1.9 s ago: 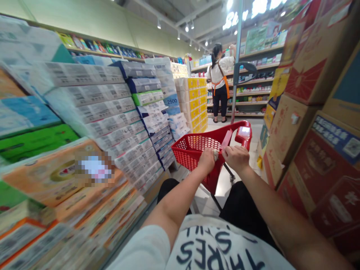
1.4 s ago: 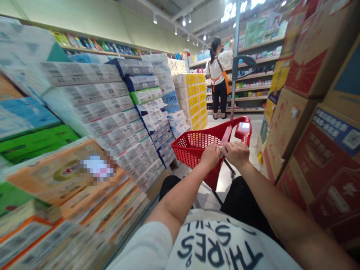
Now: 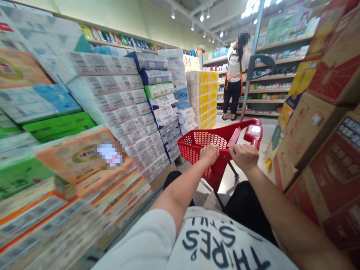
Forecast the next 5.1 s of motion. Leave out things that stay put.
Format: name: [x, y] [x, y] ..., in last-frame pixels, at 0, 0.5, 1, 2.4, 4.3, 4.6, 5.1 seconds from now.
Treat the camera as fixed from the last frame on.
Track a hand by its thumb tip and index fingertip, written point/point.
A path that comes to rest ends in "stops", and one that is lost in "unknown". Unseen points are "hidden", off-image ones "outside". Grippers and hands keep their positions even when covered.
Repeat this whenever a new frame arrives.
crumpled whitish wiping cloth: [217, 152] [227, 151] [218, 150] [224, 151] [201, 160] [201, 158] [207, 156]
left hand: [218, 148]/[218, 149] [223, 146]/[224, 147] [219, 147]/[219, 148] [222, 148]/[222, 148] [213, 162]/[214, 156] [212, 163]/[215, 157] [219, 165]/[222, 165]

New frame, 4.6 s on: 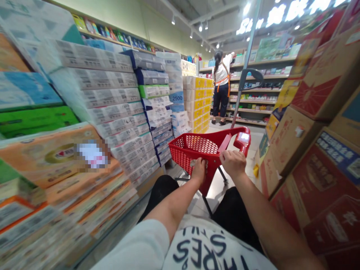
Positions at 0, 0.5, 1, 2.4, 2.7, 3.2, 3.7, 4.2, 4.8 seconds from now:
small red shopping cart: [206, 157] [206, 154] [206, 154] [207, 155] [208, 155] [207, 155] [208, 156] [207, 153] [212, 151]
crumpled whitish wiping cloth: [193, 164] [199, 162] [200, 161] [201, 154] [191, 156] [193, 154] [189, 155] [199, 153] [199, 152]
left hand: [204, 169]/[206, 163] [210, 172]/[213, 172] [216, 169]/[217, 169] [214, 159]/[220, 153] [204, 155]/[208, 153] [207, 158]/[213, 153] [201, 157]/[207, 152] [197, 152]/[203, 149] [216, 153]/[218, 148]
right hand: [224, 152]/[225, 157] [225, 152]/[226, 157] [224, 152]/[226, 157] [224, 152]/[227, 157] [225, 153]/[227, 157] [225, 153]/[227, 158] [219, 153]/[221, 159] [212, 154]/[211, 153] [221, 147]/[220, 150]

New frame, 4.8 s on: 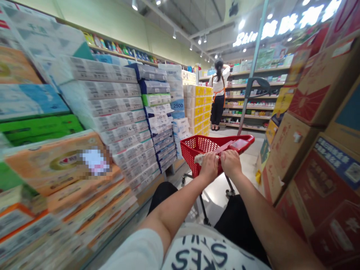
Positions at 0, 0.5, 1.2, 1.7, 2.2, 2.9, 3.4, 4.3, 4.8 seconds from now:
small red shopping cart: [213, 157] [214, 158] [214, 163] [215, 165] [220, 163] [218, 165] stops
crumpled whitish wiping cloth: [200, 159] [191, 158] [191, 157] [189, 156] [208, 161] [205, 161] stops
left hand: [217, 159]/[218, 154] [204, 155]/[207, 158] [189, 156]/[195, 160] [188, 157]/[191, 155] [205, 159]/[210, 159] [202, 158]/[204, 156] [201, 158]/[201, 158] [199, 161]/[200, 158] [204, 157]/[200, 160]
right hand: [222, 153]/[221, 157] [209, 157]/[210, 159] [204, 164]/[206, 159] [201, 167]/[203, 160] [227, 150]/[226, 152] [220, 154]/[222, 155] stops

